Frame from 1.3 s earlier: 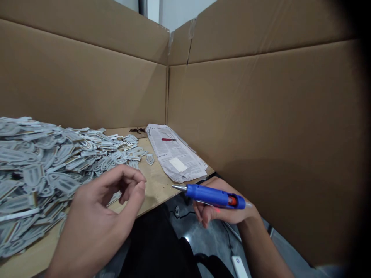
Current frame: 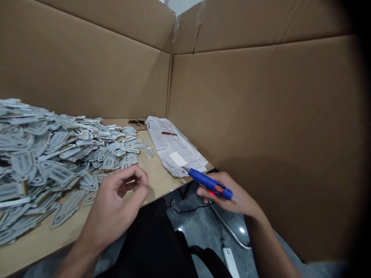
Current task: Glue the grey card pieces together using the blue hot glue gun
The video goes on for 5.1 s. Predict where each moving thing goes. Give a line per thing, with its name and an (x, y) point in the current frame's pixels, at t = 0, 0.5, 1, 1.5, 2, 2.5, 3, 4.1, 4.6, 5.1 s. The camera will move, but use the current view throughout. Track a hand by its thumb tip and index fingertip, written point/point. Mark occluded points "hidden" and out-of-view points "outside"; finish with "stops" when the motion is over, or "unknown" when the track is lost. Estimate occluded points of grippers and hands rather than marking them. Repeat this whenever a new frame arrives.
blue hot glue gun: (209, 184) (193, 187) (193, 182) (196, 174) (209, 170) (217, 172) (223, 182) (217, 173) stops
left hand: (147, 186)/(145, 191) (165, 179)/(167, 184) (174, 172)/(181, 175) (171, 178)/(184, 180) (164, 164)/(164, 169) (165, 166)/(168, 164) (161, 162)/(160, 164) (177, 155)/(175, 156) (167, 159)/(172, 157) unknown
right hand: (198, 196)/(205, 198) (199, 183)/(190, 182) (189, 189)/(193, 191) (187, 179)/(192, 190) (202, 175)/(205, 187) (213, 179)/(214, 191) (213, 196)/(213, 196) (204, 178)/(209, 186) stops

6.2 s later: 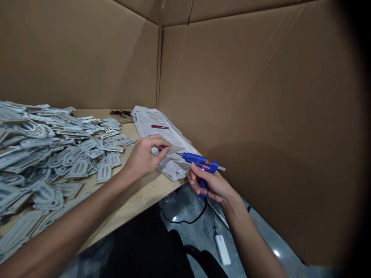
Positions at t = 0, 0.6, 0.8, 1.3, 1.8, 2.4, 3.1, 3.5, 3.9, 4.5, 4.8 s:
blue hot glue gun: (199, 162) (204, 163) (206, 164) (206, 167) (207, 173) (209, 176) (207, 171) stops
small white paper piece: (169, 150) (170, 155) (170, 154) (171, 154) (173, 155) (170, 160) (167, 159) (169, 161) (165, 158) stops
left hand: (171, 148)/(173, 149) (170, 162)/(179, 158) (171, 164)/(178, 160) (166, 161)/(176, 156) (169, 168)/(182, 161) (173, 173)/(184, 169) (173, 172)/(186, 166) (175, 173)/(184, 168) (173, 172)/(182, 166) stops
right hand: (191, 163)/(193, 179) (197, 164)/(200, 183) (197, 166)/(200, 184) (195, 170)/(198, 187) (191, 176)/(198, 193) (192, 181)/(199, 197) (195, 175)/(200, 193) (196, 174)/(200, 192) (196, 175)/(201, 192) (196, 177)/(202, 193) (200, 171)/(206, 191)

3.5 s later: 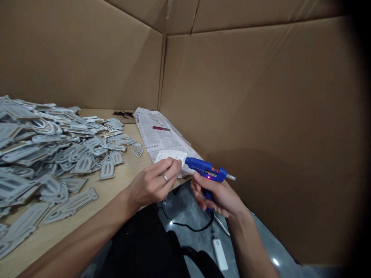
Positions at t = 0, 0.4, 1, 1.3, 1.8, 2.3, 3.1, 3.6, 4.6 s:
blue hot glue gun: (205, 169) (207, 169) (208, 169) (207, 167) (205, 166) (205, 166) (205, 166) (212, 164) (206, 168)
left hand: (176, 170)/(184, 166) (174, 169)/(182, 165) (173, 168)/(180, 161) (174, 168)/(181, 163) (174, 169)/(181, 164) (174, 168)/(184, 164) (174, 168)/(182, 164) (169, 164)/(181, 158) (176, 169)/(184, 166)
right hand: (195, 172)/(198, 189) (195, 173)/(200, 189) (195, 174)/(200, 190) (199, 169)/(204, 188) (198, 166)/(203, 185) (202, 163)/(208, 179) (203, 162)/(209, 177) (210, 162)/(215, 180) (210, 161)/(215, 173)

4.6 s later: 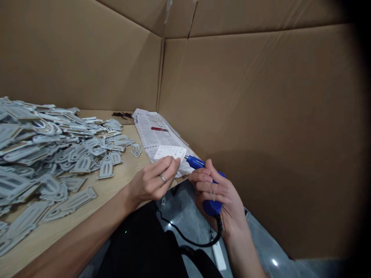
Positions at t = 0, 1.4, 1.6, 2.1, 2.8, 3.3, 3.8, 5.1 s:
blue hot glue gun: (202, 167) (190, 182) (193, 183) (187, 183) (184, 183) (193, 187) (183, 184) (179, 187)
small white paper piece: (171, 153) (163, 165) (160, 161) (160, 163) (157, 161) (157, 161) (156, 162) (144, 156)
left hand: (173, 168)/(181, 165) (170, 157)/(168, 166) (167, 155)/(163, 164) (166, 158)/(163, 165) (162, 156)/(161, 161) (159, 150)/(158, 159) (159, 153)/(160, 160) (142, 157)/(143, 159)
right hand: (205, 160)/(210, 172) (181, 185)/(181, 188) (183, 183)/(184, 187) (190, 173)/(185, 177) (188, 170)/(185, 175) (197, 174)/(192, 177) (188, 170)/(186, 174) (187, 173)/(185, 177)

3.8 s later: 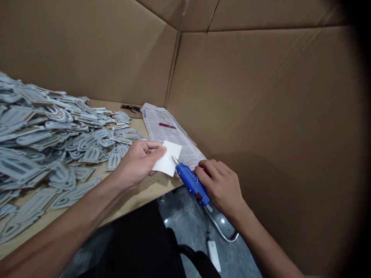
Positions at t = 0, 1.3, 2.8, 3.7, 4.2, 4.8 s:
blue hot glue gun: (193, 184) (187, 186) (203, 190) (200, 185) (199, 187) (199, 191)
small white paper piece: (168, 158) (153, 151) (171, 161) (176, 156) (173, 154) (176, 158)
left hand: (171, 149)/(171, 157) (151, 152)/(152, 155) (170, 152)/(171, 154) (179, 163)/(175, 165) (177, 160)/(169, 166) (180, 165)/(174, 168)
right hand: (199, 169)/(196, 173) (197, 172)/(194, 177) (203, 181)/(206, 190) (202, 181)/(205, 185) (200, 183)/(203, 182) (206, 181)/(204, 184)

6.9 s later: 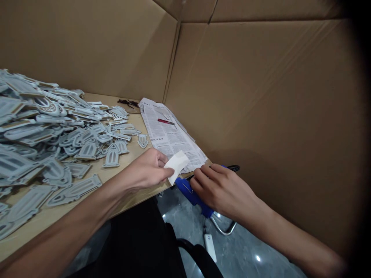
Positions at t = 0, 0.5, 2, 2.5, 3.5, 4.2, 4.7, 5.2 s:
blue hot glue gun: (192, 195) (193, 197) (203, 189) (206, 186) (219, 186) (204, 185) (201, 187) (201, 188)
small white paper piece: (176, 164) (177, 165) (172, 156) (185, 154) (176, 141) (184, 152) (184, 154) (182, 155)
left hand: (174, 176)/(171, 176) (173, 177)/(172, 175) (169, 165)/(165, 165) (186, 163)/(175, 165) (185, 148)/(175, 152) (186, 159)/(170, 164) (185, 160)/(173, 164) (184, 164)/(174, 166)
right hand: (198, 181)/(200, 187) (197, 184)/(200, 190) (209, 175)/(209, 181) (211, 173)/(212, 178) (215, 181)/(213, 188) (210, 172)/(207, 179) stops

